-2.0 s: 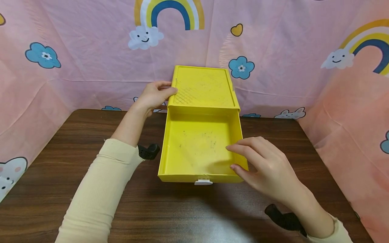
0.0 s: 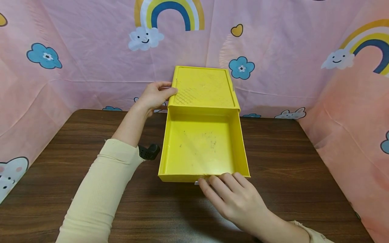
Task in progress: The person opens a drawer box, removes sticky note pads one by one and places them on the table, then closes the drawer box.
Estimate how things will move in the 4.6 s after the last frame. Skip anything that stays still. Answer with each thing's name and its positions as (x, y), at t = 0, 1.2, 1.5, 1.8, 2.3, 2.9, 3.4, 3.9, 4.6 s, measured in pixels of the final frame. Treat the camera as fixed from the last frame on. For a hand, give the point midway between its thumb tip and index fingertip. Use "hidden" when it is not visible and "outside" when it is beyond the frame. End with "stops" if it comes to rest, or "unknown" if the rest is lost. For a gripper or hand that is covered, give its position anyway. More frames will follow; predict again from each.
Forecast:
yellow plastic drawer with white handle: (204, 148) (203, 147) (203, 147) (203, 145) (204, 141) (204, 137) (204, 134) (203, 131) (201, 127)
right hand: (197, 181) (198, 179) (198, 178) (199, 173) (195, 165) (197, 155) (197, 149) (197, 142) (198, 133)

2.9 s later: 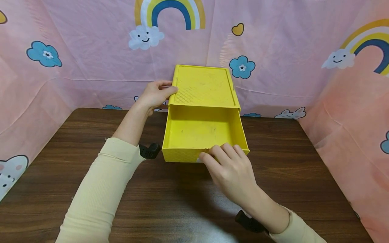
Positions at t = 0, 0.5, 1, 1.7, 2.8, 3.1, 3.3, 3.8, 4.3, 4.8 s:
yellow plastic drawer with white handle: (205, 136) (204, 133) (204, 130) (201, 126) (200, 118) (199, 117) (199, 115) (199, 115) (199, 115) (203, 115)
right hand: (197, 154) (197, 148) (198, 141) (199, 132) (197, 118) (198, 116) (198, 114) (198, 113) (198, 113) (198, 116)

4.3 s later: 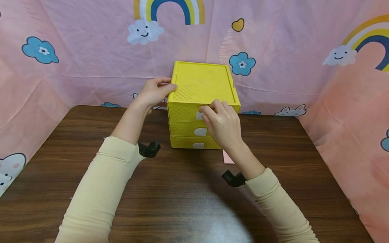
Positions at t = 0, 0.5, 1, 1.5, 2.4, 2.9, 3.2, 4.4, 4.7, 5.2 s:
right hand: (197, 110) (197, 114) (202, 120) (204, 127) (199, 132) (198, 131) (198, 130) (199, 133) (199, 135) (199, 138)

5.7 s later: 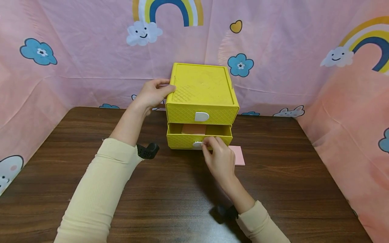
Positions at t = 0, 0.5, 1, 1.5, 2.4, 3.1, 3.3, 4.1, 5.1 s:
yellow plastic drawer with white handle: (199, 136) (199, 138) (199, 139) (199, 140) (199, 143) (200, 145) (199, 147) (200, 149) (199, 153)
right hand: (197, 143) (197, 146) (197, 149) (197, 152) (198, 159) (199, 163) (199, 165) (199, 170) (198, 179)

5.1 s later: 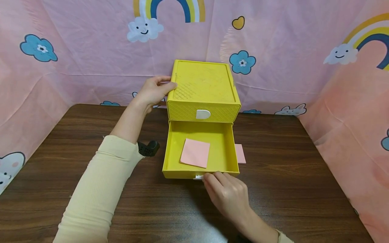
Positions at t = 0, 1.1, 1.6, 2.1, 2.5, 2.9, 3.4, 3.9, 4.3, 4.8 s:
right hand: (199, 177) (199, 185) (199, 187) (198, 189) (197, 191) (197, 191) (198, 191) (198, 192) (198, 190) (199, 185)

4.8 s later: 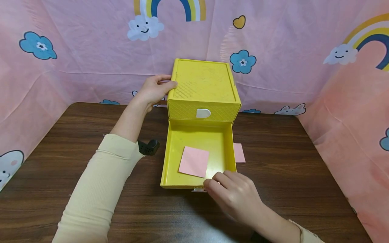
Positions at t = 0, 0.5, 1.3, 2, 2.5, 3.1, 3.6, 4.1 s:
right hand: (200, 184) (200, 178) (201, 175) (197, 171) (196, 167) (192, 163) (190, 165) (188, 164)

